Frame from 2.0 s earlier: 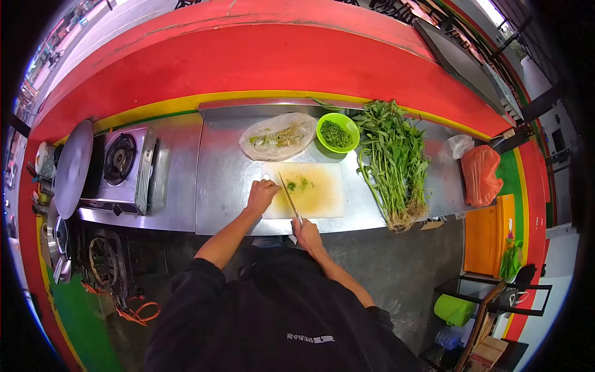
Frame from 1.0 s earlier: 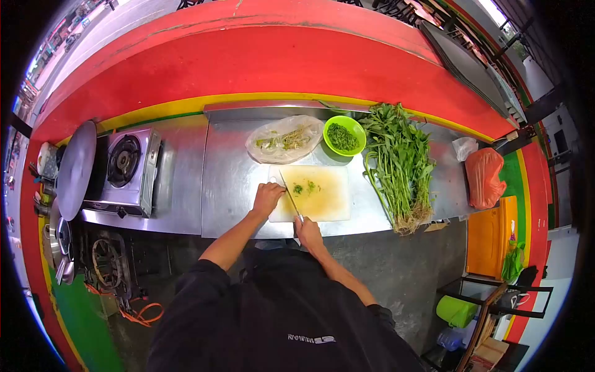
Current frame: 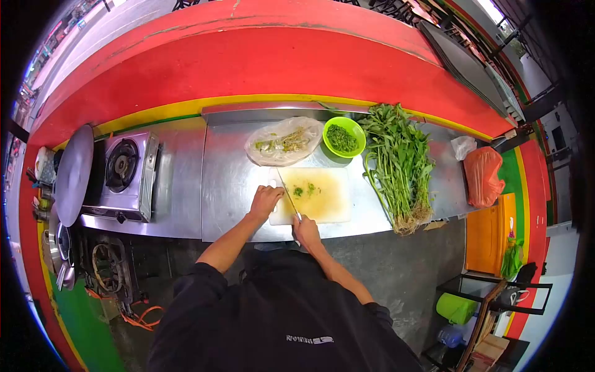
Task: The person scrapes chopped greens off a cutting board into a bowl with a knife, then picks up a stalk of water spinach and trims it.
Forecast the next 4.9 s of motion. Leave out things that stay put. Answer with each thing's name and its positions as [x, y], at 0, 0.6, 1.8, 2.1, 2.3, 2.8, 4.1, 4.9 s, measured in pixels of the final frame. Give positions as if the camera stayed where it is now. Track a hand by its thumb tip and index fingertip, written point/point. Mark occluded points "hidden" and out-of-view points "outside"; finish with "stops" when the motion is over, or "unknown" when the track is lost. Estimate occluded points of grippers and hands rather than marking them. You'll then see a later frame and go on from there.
left hand: [282, 194]/[282, 190] [282, 193]/[281, 190] [282, 197]/[283, 191] [283, 197]/[283, 191] [283, 198]/[284, 191] [277, 203]/[281, 188] [274, 206]/[281, 191] [272, 204]/[278, 190]
right hand: [294, 214]/[300, 220] [295, 215]/[301, 222] [299, 223]/[305, 229] [298, 224]/[305, 230] [297, 219]/[304, 224] [297, 223]/[303, 230] stops

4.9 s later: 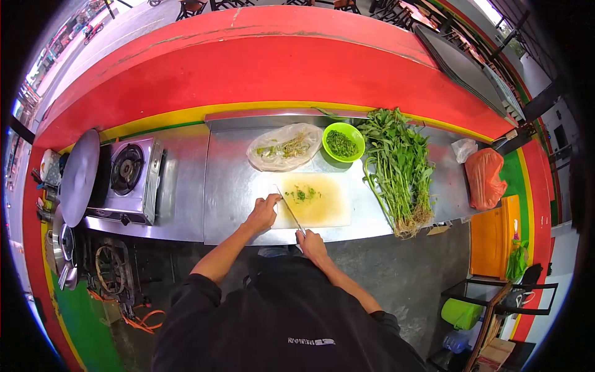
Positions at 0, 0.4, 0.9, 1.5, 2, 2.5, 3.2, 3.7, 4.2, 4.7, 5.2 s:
kitchen knife: [290, 210] [291, 207] [287, 208] [288, 211] [289, 212] [301, 207] [325, 209] [325, 214] [328, 218] [325, 222] [319, 221]
left hand: [273, 208]/[279, 194] [272, 212]/[279, 197] [273, 212]/[280, 198] [272, 212]/[277, 197] [273, 215]/[279, 198] [281, 216]/[284, 198] [308, 205]/[305, 183] [313, 201]/[312, 182] [316, 197]/[317, 180] [302, 198]/[303, 191] [282, 207]/[275, 196]
right hand: [297, 230]/[305, 236] [296, 224]/[303, 231] [293, 223]/[301, 230] [295, 230]/[301, 237] [294, 226]/[302, 234] [303, 224]/[309, 231] [325, 224]/[328, 232] [328, 227]/[331, 236] [329, 232]/[331, 240] [321, 238]/[321, 246] [313, 234]/[315, 242]

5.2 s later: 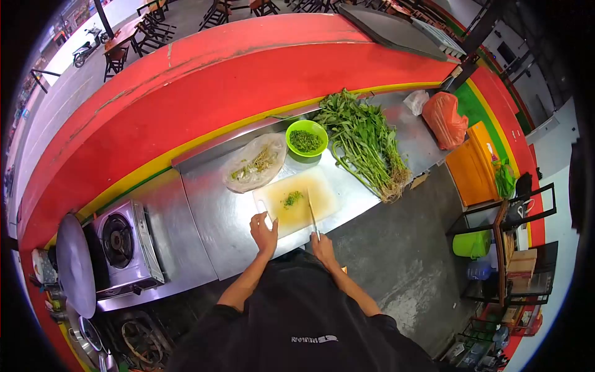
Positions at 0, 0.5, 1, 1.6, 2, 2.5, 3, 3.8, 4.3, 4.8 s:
kitchen knife: [312, 217] [318, 212] [321, 209] [346, 182] [354, 165] [349, 163] [334, 156] [332, 161] [332, 146] [329, 156]
white stained cutting board: [297, 202] [297, 202] [298, 204] [304, 197] [315, 170] [308, 168] stops
small pile of chopped greens: [292, 199] [292, 199] [292, 199] [302, 191] [307, 166] [308, 159] [300, 160] [308, 146] [298, 157] [307, 143]
left hand: [275, 218]/[266, 211] [264, 216]/[256, 215] [270, 208]/[272, 216] [285, 197]/[287, 202] [292, 173]/[295, 178] [287, 172]/[289, 175] [289, 171]/[294, 178] [292, 170]/[297, 177] [293, 169]/[297, 176] [295, 167]/[298, 172]
right hand: [313, 230]/[316, 236] [320, 226]/[320, 234] [327, 224]/[325, 233] [362, 197]/[355, 208] [373, 178]/[371, 177] [370, 167]/[365, 167] [354, 158]/[351, 160] [355, 161]/[351, 163] [348, 149]/[350, 154] [348, 155]/[349, 161]

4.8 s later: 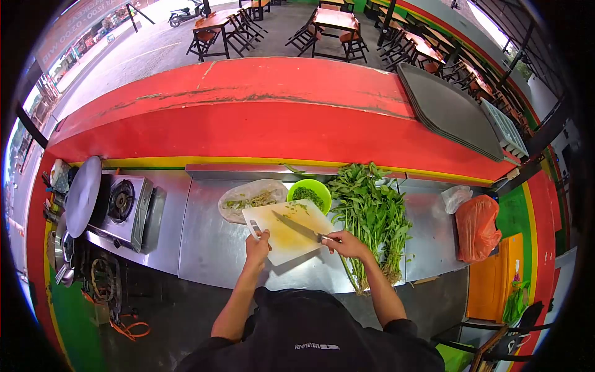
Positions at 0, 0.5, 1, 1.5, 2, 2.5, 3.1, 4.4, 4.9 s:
kitchen knife: [305, 231] [317, 215] [312, 215] [301, 225] [319, 215] [312, 223] [318, 223] [315, 227] [315, 228]
white stained cutting board: [289, 231] [287, 232] [286, 234] [286, 236] [288, 235] [285, 237] [279, 239] [278, 249] [279, 248]
left hand: [267, 227]/[269, 232] [267, 229]/[269, 235] [267, 232]/[268, 238] [266, 233]/[268, 239] [268, 232]/[269, 239] [264, 234]/[266, 238] [254, 238]/[256, 244] [252, 251]/[254, 256] [253, 253]/[255, 258]
right hand: [324, 239]/[325, 245] [326, 226]/[330, 235] [323, 225]/[327, 233] [319, 233]/[322, 242] [325, 221]/[331, 230] [327, 233]/[329, 239] [332, 234]/[336, 241] stops

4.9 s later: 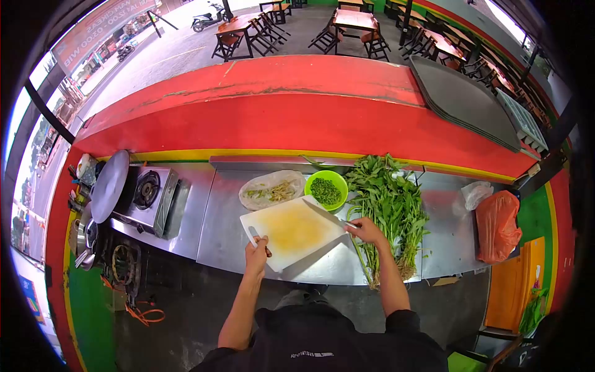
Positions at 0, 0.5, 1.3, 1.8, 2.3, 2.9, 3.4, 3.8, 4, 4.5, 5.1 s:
kitchen knife: [329, 216] [341, 202] [329, 229] [322, 212] [321, 212] [320, 219] [330, 216] [309, 215] [310, 219] [333, 239] [397, 258]
white stained cutting board: [291, 232] [290, 233] [284, 243] stops
left hand: [265, 234]/[267, 240] [261, 236]/[261, 242] [251, 230]/[254, 239] [274, 232]/[276, 216] [302, 212]/[326, 206] [304, 202]/[322, 188] [315, 204]/[323, 211] [314, 210]/[320, 215] [317, 199]/[321, 202] [335, 174]/[336, 174] [357, 257]/[368, 254]
right hand: [345, 225]/[348, 228] [353, 217]/[354, 224] [336, 244]/[328, 249] [321, 230]/[329, 230] [319, 231]/[327, 230] [319, 238]/[327, 237] [327, 234]/[319, 235] [311, 233]/[302, 236] [309, 234]/[301, 238] [327, 256]/[318, 256] [389, 278]/[378, 274]

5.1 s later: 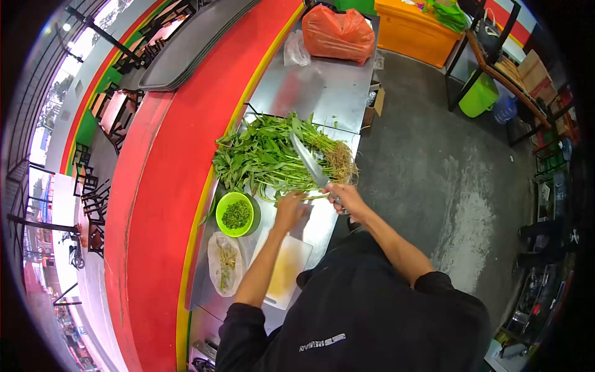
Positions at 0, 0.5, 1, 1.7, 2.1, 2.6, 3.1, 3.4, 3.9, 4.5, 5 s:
kitchen knife: [312, 167] [343, 144] [331, 158] [329, 197] [324, 199] [293, 243] [287, 276] stops
water spinach stalk with roots: [284, 200] [293, 196] [235, 158] [167, 154] [163, 277] [264, 324] [274, 323] stops
left hand: [305, 205]/[305, 193] [314, 194]/[314, 188] [246, 157]/[243, 151] [147, 149]/[144, 142] [130, 238]/[126, 226] [265, 277]/[262, 270] stops
right hand: [331, 182]/[324, 191] [357, 156]/[349, 166] [345, 172]/[338, 180] [346, 212]/[347, 221] [339, 213]/[338, 220] [306, 257]/[305, 247] [310, 283]/[300, 274] [306, 284]/[295, 276] stops

